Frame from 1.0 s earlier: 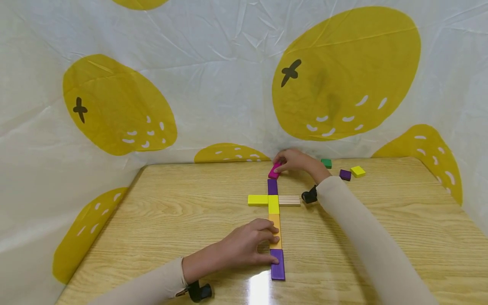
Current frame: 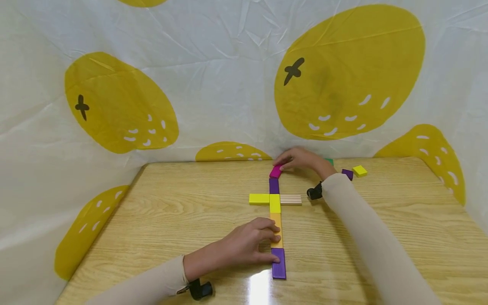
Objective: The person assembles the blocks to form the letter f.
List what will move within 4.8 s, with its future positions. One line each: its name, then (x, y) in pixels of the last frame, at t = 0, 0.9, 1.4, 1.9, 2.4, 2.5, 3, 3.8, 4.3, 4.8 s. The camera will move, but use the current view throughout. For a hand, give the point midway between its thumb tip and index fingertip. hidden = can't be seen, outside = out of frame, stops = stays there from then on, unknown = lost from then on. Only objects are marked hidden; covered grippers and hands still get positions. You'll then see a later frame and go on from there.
right hand: (282, 168) (284, 168) (284, 168) (285, 169) (286, 169) (286, 169) (298, 165) (353, 174) stops

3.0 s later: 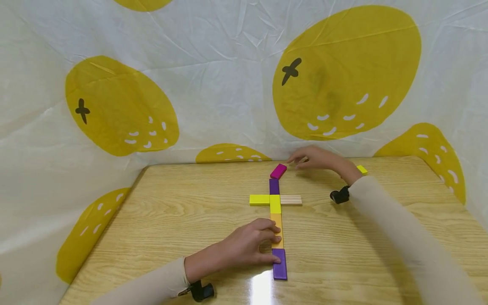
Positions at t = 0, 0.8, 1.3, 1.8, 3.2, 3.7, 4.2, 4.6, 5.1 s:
small purple square block: (347, 173) (346, 173) (344, 174) (344, 174) (326, 163) (315, 162) (298, 159) (294, 161) (293, 164)
right hand: (297, 166) (353, 174) (351, 176) (351, 176) (332, 167) (322, 164) (305, 160) (300, 163) (298, 165)

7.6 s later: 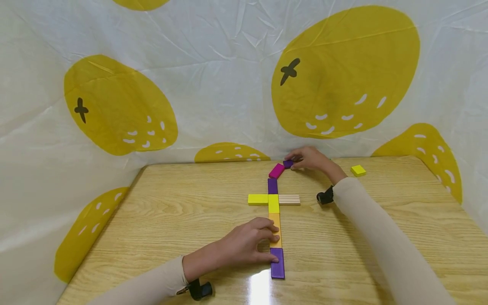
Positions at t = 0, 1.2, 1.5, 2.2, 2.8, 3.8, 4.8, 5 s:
small green square block: hidden hidden hidden (325, 163) (317, 161) (299, 162) stops
right hand: (294, 164) (298, 162) (316, 160) (331, 164) (323, 162) (305, 163) stops

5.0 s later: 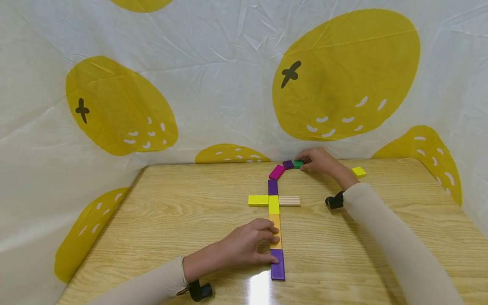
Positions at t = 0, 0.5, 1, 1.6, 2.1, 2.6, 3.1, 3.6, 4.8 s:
small yellow square block: (358, 172) hidden hidden (357, 172) (355, 170) (338, 168) (322, 165) (314, 165) (308, 165)
right hand: (304, 165) (317, 164) (343, 167) (364, 173) (362, 172) (345, 168) (328, 166) (321, 166) (315, 166)

